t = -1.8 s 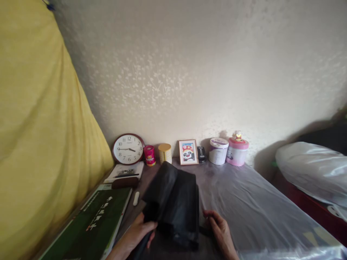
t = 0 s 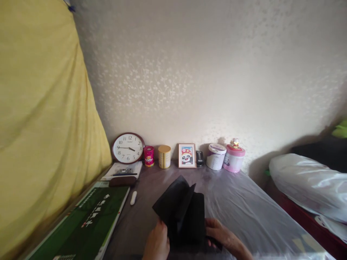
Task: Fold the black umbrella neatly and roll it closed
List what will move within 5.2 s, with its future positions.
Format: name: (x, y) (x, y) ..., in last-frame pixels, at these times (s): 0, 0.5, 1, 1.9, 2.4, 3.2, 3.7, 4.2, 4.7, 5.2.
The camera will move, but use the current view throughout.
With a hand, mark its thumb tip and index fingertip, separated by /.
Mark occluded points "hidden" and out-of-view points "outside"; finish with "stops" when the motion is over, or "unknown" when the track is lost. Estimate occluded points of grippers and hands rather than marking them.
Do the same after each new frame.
black folding umbrella: (181, 212) (187, 219) (189, 219) (187, 222) (185, 220) (186, 221) (189, 222) (188, 220) (186, 221) (185, 223)
left hand: (163, 239)/(169, 218) (166, 248)/(168, 213) (171, 257)/(175, 218) (176, 256)/(178, 232) (174, 241)/(183, 223) (171, 245)/(181, 223) (173, 255)/(181, 222) outside/(180, 222) (174, 259)/(179, 229) (177, 251)/(179, 230)
right hand: (200, 229)/(200, 236) (216, 220)/(215, 224) (196, 199)/(195, 197) (176, 205)/(172, 204) (179, 203)/(176, 201) (182, 191)/(178, 191) (215, 211)/(215, 210) (202, 207)/(200, 206) (180, 201)/(181, 196) (174, 206)/(171, 206)

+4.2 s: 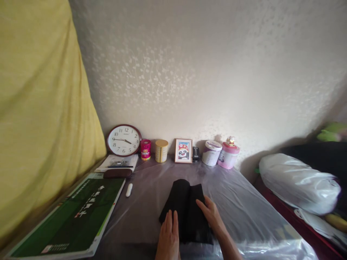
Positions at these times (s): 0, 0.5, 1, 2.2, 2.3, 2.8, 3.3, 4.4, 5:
left hand: (170, 250)/(175, 213) (169, 247)/(174, 219) (172, 239)/(174, 220) (167, 247)/(175, 212) (167, 249)/(174, 212) (169, 249)/(175, 211) (169, 250)/(176, 211) (171, 239)/(172, 220) (170, 240)/(179, 213)
right hand: (197, 199)/(195, 199) (176, 193)/(177, 189) (170, 198)/(167, 198) (176, 192)/(172, 191) (178, 191)/(175, 189) (205, 201)/(204, 201) (194, 193)/(192, 194) (173, 196)/(171, 196) (175, 201)/(170, 203)

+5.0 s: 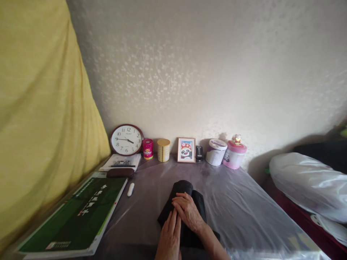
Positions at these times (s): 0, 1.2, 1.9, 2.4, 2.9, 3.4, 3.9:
left hand: (170, 242)/(180, 215) (172, 248)/(178, 213) (169, 241)/(174, 210) (169, 243)/(174, 212) (170, 246)/(174, 213) (167, 245)/(168, 222) (169, 253)/(176, 215)
right hand: (176, 203)/(171, 205) (206, 201)/(202, 203) (203, 193)/(200, 199) (204, 194)/(202, 201) (187, 182)/(185, 184) (177, 188)/(175, 192) (174, 202)/(169, 204)

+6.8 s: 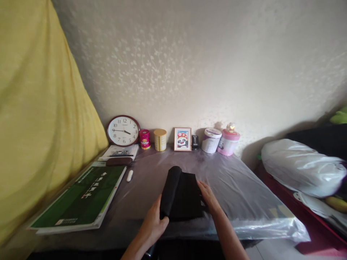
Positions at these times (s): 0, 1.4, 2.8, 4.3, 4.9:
left hand: (164, 218)/(163, 193) (163, 222)/(163, 206) (163, 221)/(168, 195) (160, 226)/(164, 205) (160, 219)/(166, 199)

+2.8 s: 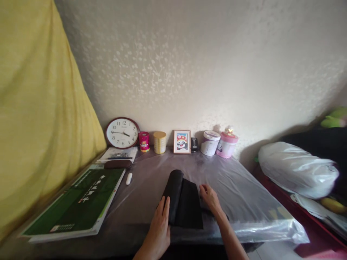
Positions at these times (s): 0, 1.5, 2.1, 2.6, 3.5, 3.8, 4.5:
left hand: (164, 225)/(169, 198) (161, 231)/(165, 209) (161, 223)/(166, 202) (159, 226)/(164, 201) (163, 227)/(165, 199) (163, 230)/(164, 201) (163, 225)/(160, 199)
right hand: (201, 185)/(199, 186) (168, 181)/(167, 180) (166, 191)/(163, 195) (171, 174)/(167, 176) (191, 192)/(190, 190) (177, 183)/(177, 179) (166, 188)/(164, 190)

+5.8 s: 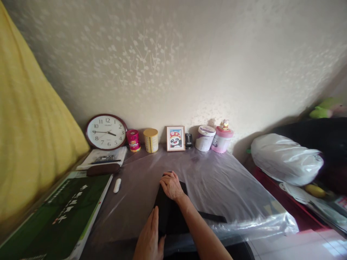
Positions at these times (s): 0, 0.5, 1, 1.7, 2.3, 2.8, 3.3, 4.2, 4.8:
black folding umbrella: (170, 207) (170, 203) (170, 203) (168, 205) (169, 204) (167, 203) (168, 202) (167, 202) (163, 203)
right hand: (162, 181)/(158, 185) (192, 184)/(188, 182) (179, 191)/(180, 185) (162, 195)/(160, 194) (160, 205)/(153, 205) (161, 186)/(155, 187) (186, 179)/(183, 175) (170, 191)/(170, 183) (160, 198)/(154, 198)

